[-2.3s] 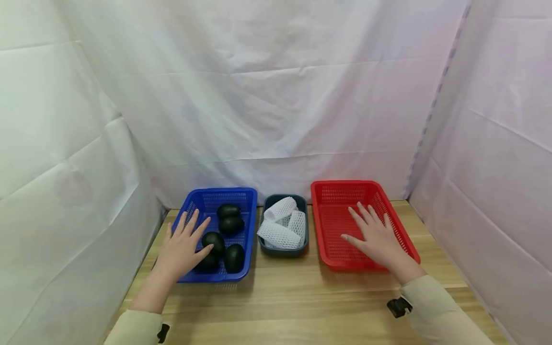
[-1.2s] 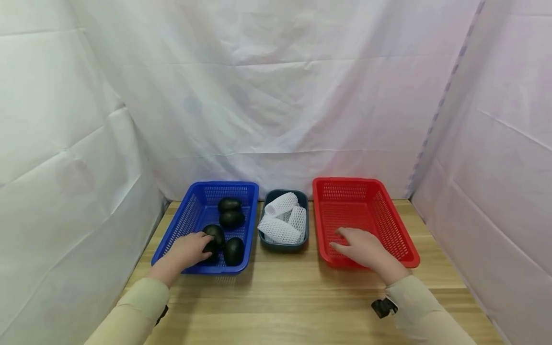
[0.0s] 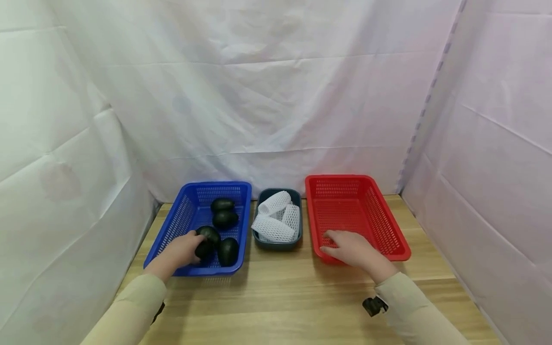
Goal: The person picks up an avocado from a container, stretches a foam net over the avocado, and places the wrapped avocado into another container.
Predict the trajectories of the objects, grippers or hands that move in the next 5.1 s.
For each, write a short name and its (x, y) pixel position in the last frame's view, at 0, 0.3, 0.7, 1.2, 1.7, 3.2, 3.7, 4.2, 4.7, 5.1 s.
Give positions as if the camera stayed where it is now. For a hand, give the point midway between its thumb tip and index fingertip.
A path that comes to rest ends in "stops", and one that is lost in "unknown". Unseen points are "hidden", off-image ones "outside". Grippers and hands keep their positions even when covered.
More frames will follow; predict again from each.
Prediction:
dark green avocado: (203, 250) (208, 241) (229, 239) (254, 242) (276, 256) (274, 262) (273, 262) (273, 263) stops
left hand: (202, 253) (210, 243) (232, 239) (253, 245) (270, 256) (268, 263) (267, 263) (269, 266) (274, 267) (275, 265)
right hand: (322, 246) (319, 246) (307, 247) (289, 252) (289, 252) (287, 267) (286, 267) (285, 267) (283, 253) (286, 241)

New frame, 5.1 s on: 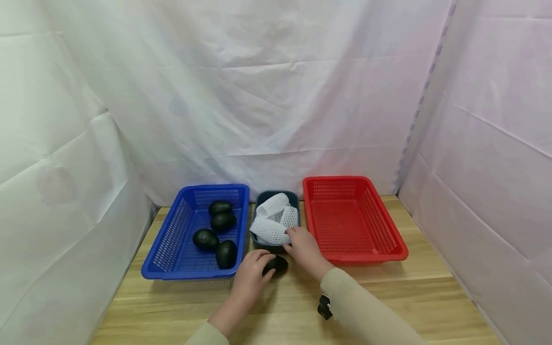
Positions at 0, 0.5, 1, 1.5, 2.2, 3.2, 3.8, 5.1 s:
dark green avocado: (274, 266) (273, 267) (273, 267) (273, 267) (273, 267) (275, 265) (277, 264) (271, 252)
white foam net sleeve: (270, 231) (269, 231) (268, 230) (272, 228) (284, 232) (305, 240) (312, 243) (299, 241)
left hand: (274, 266) (266, 261) (268, 264) (269, 265) (271, 266) (274, 268) (274, 267) (269, 253)
right hand: (284, 242) (279, 238) (276, 235) (280, 229) (293, 224) (312, 228) (323, 230) (314, 223)

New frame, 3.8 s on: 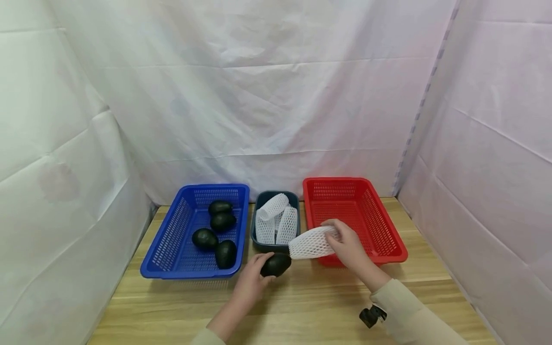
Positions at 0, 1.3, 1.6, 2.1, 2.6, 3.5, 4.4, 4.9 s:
dark green avocado: (276, 265) (270, 252) (271, 252) (271, 253) (274, 254) (282, 255) (283, 262) (275, 261)
white foam net sleeve: (312, 243) (299, 241) (295, 243) (293, 244) (298, 244) (306, 250) (295, 257) (277, 247)
left hand: (274, 267) (269, 254) (268, 252) (270, 254) (275, 254) (278, 257) (270, 245) (268, 241)
right hand: (323, 231) (314, 224) (308, 227) (305, 225) (280, 257) (281, 256) (275, 265) (270, 275)

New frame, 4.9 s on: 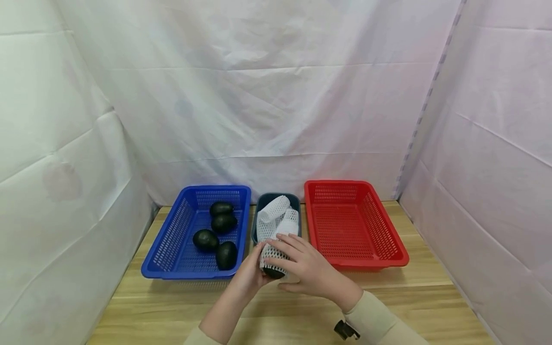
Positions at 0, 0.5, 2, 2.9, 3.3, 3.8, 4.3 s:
dark green avocado: (275, 263) (267, 257) (282, 238) (328, 238) (337, 236) (334, 241) (341, 248)
white foam net sleeve: (278, 249) (263, 242) (277, 229) (323, 235) (334, 233) (333, 237) (338, 245)
left hand: (268, 243) (262, 234) (263, 230) (305, 251) (315, 253) (322, 255) (335, 260)
right hand: (271, 277) (268, 270) (286, 243) (328, 232) (339, 228) (334, 235) (340, 243)

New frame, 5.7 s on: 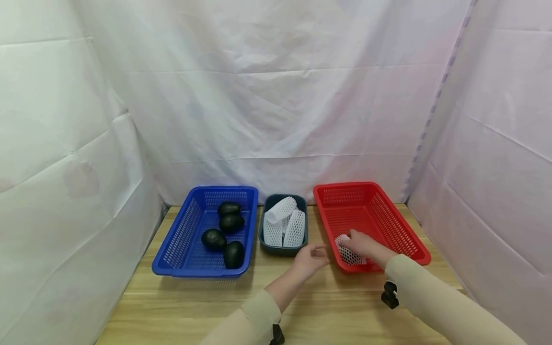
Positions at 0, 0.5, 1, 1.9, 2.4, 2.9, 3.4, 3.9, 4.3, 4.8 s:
dark green avocado: (234, 255) (234, 255) (234, 255) (237, 253) (237, 253) (229, 245) (247, 238) (275, 248) (281, 252) (287, 263)
left hand: (329, 256) (297, 253) (249, 246) (237, 253) (237, 254) (230, 245) (248, 235) (272, 244) (275, 250) (275, 264)
right hand: (345, 241) (330, 241) (315, 247) (299, 266) (298, 268) (299, 264) (292, 255) (290, 253) (296, 255) (301, 264)

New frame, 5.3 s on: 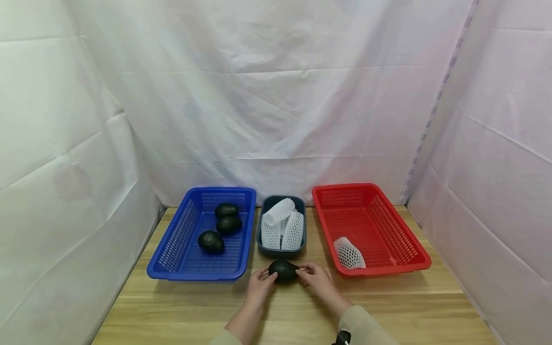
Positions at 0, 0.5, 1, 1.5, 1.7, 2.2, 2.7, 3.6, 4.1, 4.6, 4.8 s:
white foam net sleeve: (279, 212) (279, 212) (279, 212) (279, 212) (279, 212) (279, 211) (286, 214) (285, 225) (278, 243) (284, 253) (287, 257)
left hand: (273, 272) (270, 270) (268, 269) (275, 266) (275, 262) (274, 256) (274, 255) (268, 250) (271, 250) (275, 255) (281, 257)
right hand: (297, 273) (293, 270) (296, 269) (291, 255) (288, 249) (273, 243) (283, 236) (297, 229) (291, 237) (287, 252) (290, 256)

